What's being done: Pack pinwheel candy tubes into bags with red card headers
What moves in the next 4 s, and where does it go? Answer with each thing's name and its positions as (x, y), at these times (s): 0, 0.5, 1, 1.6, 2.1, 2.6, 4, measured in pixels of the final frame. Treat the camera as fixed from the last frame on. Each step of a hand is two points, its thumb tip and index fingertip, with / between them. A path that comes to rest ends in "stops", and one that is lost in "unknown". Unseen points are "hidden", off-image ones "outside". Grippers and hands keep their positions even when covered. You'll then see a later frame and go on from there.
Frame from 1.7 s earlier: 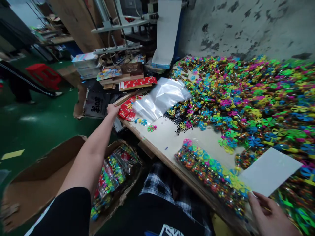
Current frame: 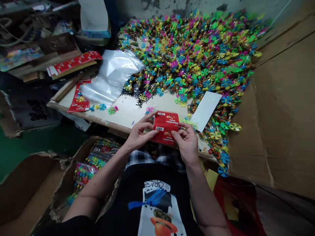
red label sheet with yellow backing: (165, 128) (163, 126) (163, 116) (168, 124) (159, 127) (158, 135) (102, 95)
left hand: (160, 131)/(156, 134) (158, 129)/(157, 129) (158, 132)/(157, 131) (166, 124)/(160, 127) (161, 127)/(163, 128) (160, 130)/(161, 131) (106, 78)/(97, 68)
right hand: (172, 130)/(177, 125) (172, 128)/(177, 123) (175, 118)/(178, 109) (171, 116)/(171, 104) (165, 125)/(163, 124) (165, 125)/(161, 126) (193, 118)/(191, 122)

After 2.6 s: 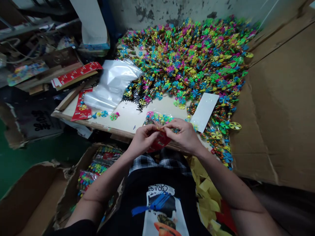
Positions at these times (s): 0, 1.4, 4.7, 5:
clear bag of pinwheel candy tubes: (164, 123) (164, 123) (83, 200) (87, 192)
red label sheet with yellow backing: (159, 138) (103, 103) (99, 106) (99, 106)
left hand: (161, 133)/(162, 134) (107, 87)/(99, 78) (88, 206)/(88, 208) (113, 177)/(107, 178)
right hand: (166, 128)/(162, 129) (192, 120)/(191, 123) (112, 191)/(119, 177) (113, 182)/(120, 172)

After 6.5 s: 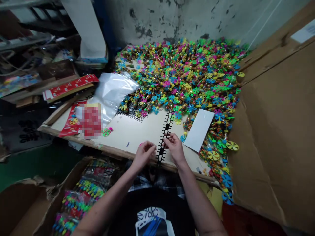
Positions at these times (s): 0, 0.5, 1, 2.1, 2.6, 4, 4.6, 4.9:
black plastic clip rack: (164, 138) (158, 145) (160, 145) (157, 146) (161, 155) (168, 148) (162, 152) (161, 151)
pinwheel candy tube: hidden hidden hidden (171, 129) (169, 130) (166, 133) hidden hidden
left hand: (159, 145)/(155, 148) (164, 125)/(161, 129) (163, 127)/(162, 131) (161, 128)/(157, 133) (165, 131)/(161, 136) (159, 130)/(156, 129) (160, 136)/(162, 129) (160, 136)/(162, 130)
right hand: (163, 137)/(164, 135) (175, 117)/(175, 113) (162, 110)/(163, 104) (169, 125)/(171, 128) (167, 131)/(167, 130) (170, 136)/(169, 130) (166, 135)/(164, 131) (164, 135)/(163, 132)

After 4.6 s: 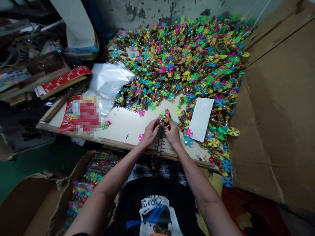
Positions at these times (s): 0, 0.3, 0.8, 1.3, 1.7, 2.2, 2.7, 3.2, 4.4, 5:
black plastic clip rack: (160, 141) (159, 140) (161, 136) (161, 136) (161, 136) (161, 136) (161, 142) (167, 139) (161, 142) (170, 140)
pinwheel candy tube with pink cap: hidden hidden hidden hidden hidden (151, 118) (154, 118) (155, 118) (159, 117) (156, 118)
pinwheel candy tube with green cap: hidden hidden hidden hidden hidden (178, 121) (167, 118) (167, 119) (164, 120) (161, 117)
left hand: (159, 126)/(161, 120) (159, 126)/(161, 120) (152, 126)/(156, 119) (159, 115)/(161, 115) (152, 107)/(156, 108) (157, 121)/(155, 122) (163, 121)/(161, 122) (161, 119)/(161, 122) (157, 126)/(161, 124) (154, 126)/(157, 124)
right hand: (165, 125)/(163, 122) (163, 125)/(161, 123) (173, 125)/(166, 119) (172, 120)/(165, 115) (170, 112)/(168, 113) (171, 123)/(172, 124) (165, 123)/(166, 122) (168, 122)/(167, 121) (166, 127)/(163, 123) (186, 121)/(178, 120)

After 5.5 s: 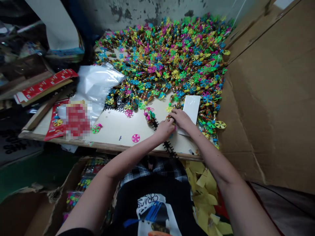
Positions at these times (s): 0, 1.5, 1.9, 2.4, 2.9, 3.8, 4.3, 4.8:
black plastic clip rack: (163, 138) (155, 144) (161, 137) (156, 140) (157, 139) (157, 140) (155, 141) (158, 139)
blue pinwheel candy tube with green cap: (170, 121) (146, 130) (143, 125) (148, 122) (148, 122) (150, 123) (150, 123) (153, 124)
pink pinwheel candy tube with yellow cap: hidden (155, 124) (160, 118) (157, 120) (157, 121) (156, 121) hidden hidden
left hand: (171, 127)/(172, 129) (155, 133)/(150, 135) (147, 133)/(149, 126) (149, 127)/(146, 124) (148, 126)/(147, 124) (151, 128)/(149, 124) (152, 129)/(150, 125) (134, 102)/(131, 101)
right hand: (172, 118)/(168, 117) (157, 130)/(152, 126) (159, 128)/(158, 122) (156, 130)/(155, 125) (156, 129)/(155, 124) (157, 129)/(155, 124) (165, 123)/(160, 120) (171, 107)/(168, 106)

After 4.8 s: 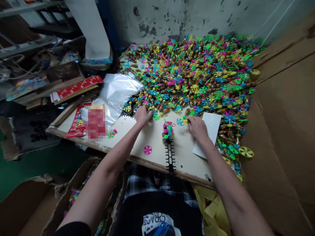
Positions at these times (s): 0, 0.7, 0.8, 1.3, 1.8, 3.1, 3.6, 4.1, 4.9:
blue pinwheel candy tube with yellow cap: (149, 114) (159, 142) (160, 142) (161, 140) (164, 137) (167, 139) stops
blue pinwheel candy tube with yellow cap: (185, 121) (173, 140) (172, 141) (176, 137) (176, 137) (173, 142) (173, 142) hidden hidden
green pinwheel candy tube: hidden hidden hidden hidden hidden hidden (158, 122) (157, 129) (158, 145)
green pinwheel candy tube with pink cap: hidden hidden hidden hidden hidden hidden hidden (181, 131) (185, 145)
left hand: (150, 112)/(148, 111) (166, 145)/(163, 146) (169, 144)/(165, 146) (164, 147)/(162, 143) (166, 142)/(163, 137) (159, 106)/(157, 103) (154, 115)/(159, 113) (144, 135)/(147, 129) (157, 145)/(156, 142)
right hand: (187, 122)/(184, 120) (172, 146)/(172, 143) (171, 146)/(171, 143) (173, 144)/(174, 140) (173, 144)/(174, 141) (176, 105)/(173, 101) (184, 116)/(177, 113) (189, 140)/(186, 136) (180, 147)/(181, 144)

